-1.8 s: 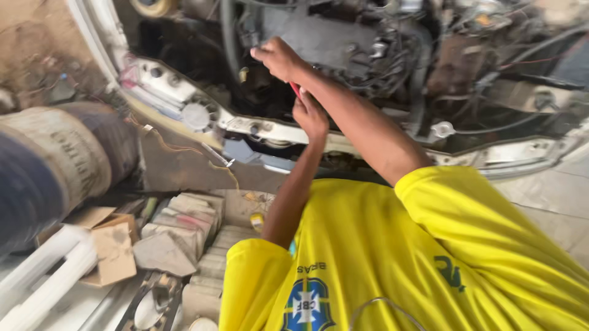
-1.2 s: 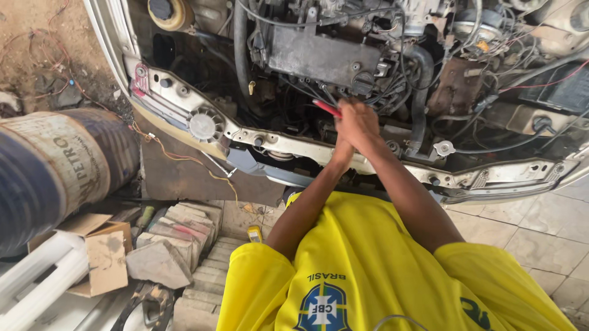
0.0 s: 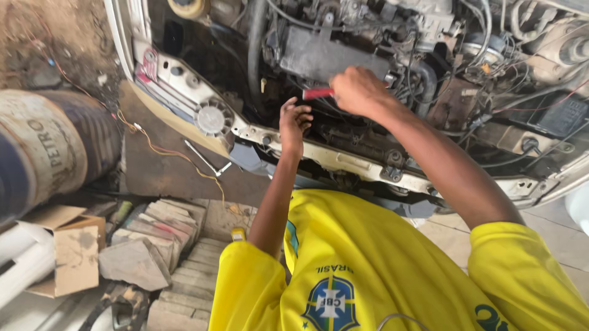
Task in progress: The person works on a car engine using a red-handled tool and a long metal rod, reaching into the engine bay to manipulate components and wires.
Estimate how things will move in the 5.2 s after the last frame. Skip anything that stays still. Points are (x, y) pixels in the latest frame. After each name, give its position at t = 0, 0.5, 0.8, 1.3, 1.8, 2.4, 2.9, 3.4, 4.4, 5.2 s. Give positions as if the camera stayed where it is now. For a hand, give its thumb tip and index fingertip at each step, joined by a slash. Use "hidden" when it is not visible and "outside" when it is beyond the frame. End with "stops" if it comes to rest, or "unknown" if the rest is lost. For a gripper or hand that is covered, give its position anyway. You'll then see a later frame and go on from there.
red-handled T socket wrench: (331, 93) (307, 80) (306, 70) (275, 57) (264, 49) (288, 58) (296, 70) (281, 84) (283, 72) (301, 67)
left hand: (298, 108)/(299, 97) (306, 129)/(305, 120) (307, 159)/(308, 151) (261, 229)/(260, 227) (248, 282)/(250, 278) (219, 125)/(216, 106) (286, 71)/(285, 67) (276, 92)/(266, 89) (295, 86)/(289, 75) (299, 79)/(301, 69)
right hand: (343, 94)/(340, 94) (307, 84)/(311, 83) (299, 75)/(306, 75) (281, 76)/(285, 70) (269, 68)/(273, 58) (293, 74)/(294, 66) (293, 82)/(295, 74) (284, 92)/(284, 88) (287, 80)/(284, 69) (283, 61)/(305, 51)

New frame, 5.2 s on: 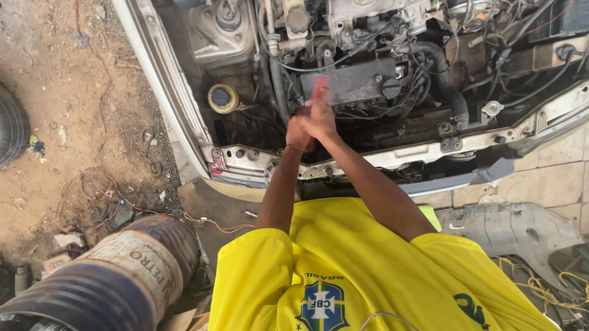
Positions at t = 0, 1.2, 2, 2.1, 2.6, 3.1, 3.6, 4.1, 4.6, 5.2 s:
red-handled T socket wrench: (315, 109) (308, 110) (303, 114) (307, 116) (304, 115) (298, 111) (307, 115) (300, 123) (300, 113) (309, 100)
left hand: (316, 118)/(314, 109) (293, 82)/(303, 86) (292, 74)/(296, 85) (314, 74)/(315, 84) (300, 73)/(299, 89) (263, 91)/(274, 98) (269, 103)/(283, 111) (277, 126)/(293, 126) (300, 141)/(310, 147) (315, 149)/(320, 151)
right hand: (301, 113)/(314, 96) (307, 117)/(310, 88) (302, 121)/(312, 118) (304, 113)/(313, 115) (294, 119)/(302, 116) (313, 125)/(312, 119) (321, 122)/(316, 119) (314, 103)/(302, 83) (290, 114)/(295, 111) (321, 115)/(315, 104)

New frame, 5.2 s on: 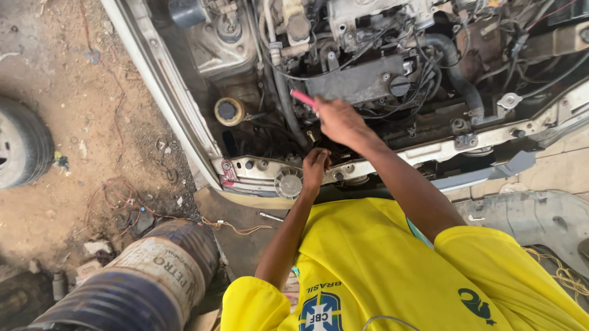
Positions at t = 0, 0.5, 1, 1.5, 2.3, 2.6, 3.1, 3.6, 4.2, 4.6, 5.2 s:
red-handled T socket wrench: (315, 105) (329, 71) (300, 77) (304, 89) (316, 81) (318, 86) (305, 80) (319, 89) (319, 85) (312, 94) (308, 93)
left hand: (324, 152)/(329, 154) (323, 150)/(329, 151) (323, 149)/(328, 150) (287, 103)/(286, 73) (330, 108)/(324, 100) (323, 110)/(328, 103) (300, 66)/(296, 70) (313, 74)/(307, 87) (317, 71)/(309, 88) (308, 83)/(302, 101) (300, 80)/(294, 97)
right hand: (327, 119)/(321, 109) (334, 83)/(331, 76) (310, 80)/(303, 68) (304, 86)/(303, 83) (314, 90)/(330, 48) (311, 90)/(311, 65) (319, 96)/(313, 81) (319, 95)/(328, 94) (322, 96)/(328, 90) (329, 92)/(333, 93) (306, 100)/(317, 93)

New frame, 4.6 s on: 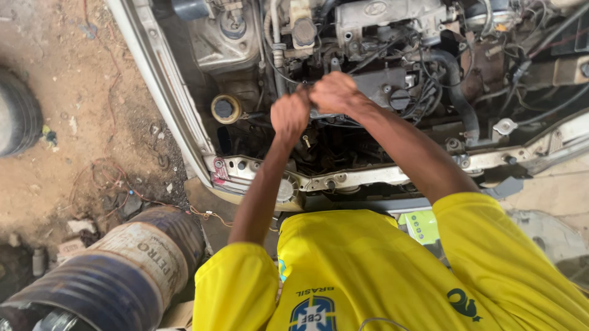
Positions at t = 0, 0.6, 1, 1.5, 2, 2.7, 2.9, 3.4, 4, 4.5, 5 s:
red-handled T socket wrench: (310, 97) (306, 95) (295, 95) (300, 88) (317, 84) (292, 104) (292, 101) (306, 81) (308, 78) (310, 82) (308, 73)
left hand: (307, 86)/(300, 103) (299, 83)/(292, 99) (293, 82)/(279, 86) (296, 77)/(288, 79) (312, 69)/(301, 86) (288, 102)/(299, 110) (289, 106)/(304, 108) (311, 87)/(300, 79) (311, 85)/(308, 78) stops
right hand: (328, 96)/(332, 98) (304, 103)/(316, 97) (288, 102)/(295, 104) (300, 101)/(304, 100) (320, 88)/(326, 86) (296, 99)/(274, 91) (295, 97)/(280, 69) (303, 91)/(300, 82) (301, 90)/(326, 53) (307, 89)/(302, 81) (308, 84)/(312, 78)

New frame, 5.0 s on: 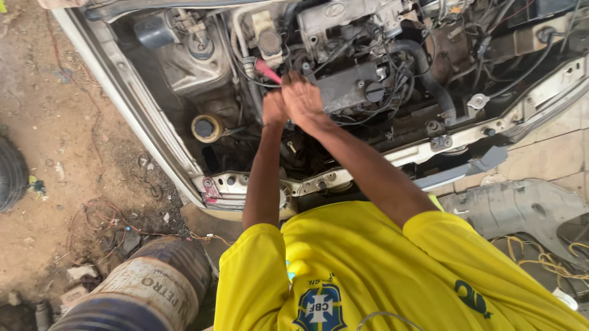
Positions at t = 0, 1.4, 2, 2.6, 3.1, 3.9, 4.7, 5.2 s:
red-handled T socket wrench: (282, 83) (398, 179) (401, 251) (394, 261) (456, 233) (559, 215) (532, 173) (574, 224)
left hand: (287, 93)/(284, 91) (338, 164)/(346, 145) (408, 265)/(415, 254) (365, 249)/(363, 243) (335, 197)/(334, 189) (383, 222)/(382, 214) (374, 222)/(374, 215) (389, 208)/(388, 200)
right hand: (283, 93)/(286, 87) (421, 167)/(421, 155) (373, 192)/(363, 176) (397, 200)/(388, 184) (447, 203)/(452, 196) (473, 157)/(473, 151) (468, 118)/(468, 116) (512, 156)/(513, 153)

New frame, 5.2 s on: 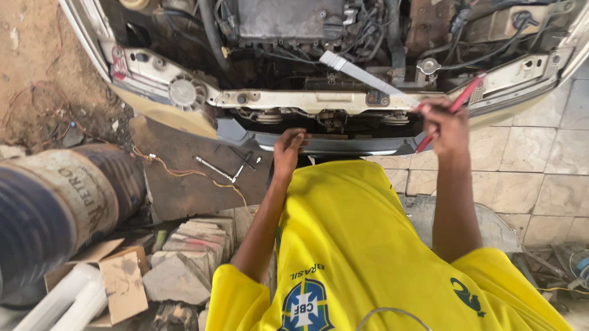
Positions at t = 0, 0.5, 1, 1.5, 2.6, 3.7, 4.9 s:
red-handled T socket wrench: (391, 90) (326, 157) (274, 195) (295, 210) (283, 179) (268, 177) (268, 177)
black T socket wrench: (243, 159) (243, 159) (243, 159) (243, 159) (281, 163) (298, 198) (383, 153)
left hand: (301, 135)/(304, 130) (282, 151)/(289, 150) (253, 195)/(263, 189) (285, 147)/(296, 143) (289, 178)/(281, 182) (316, 212)/(324, 216) (376, 216)/(368, 220)
right hand: (425, 108)/(426, 103) (357, 139)/(359, 134) (319, 163)/(315, 157) (352, 179)/(349, 176) (320, 168)/(307, 160) (344, 208)/(340, 206) (457, 157)/(424, 152)

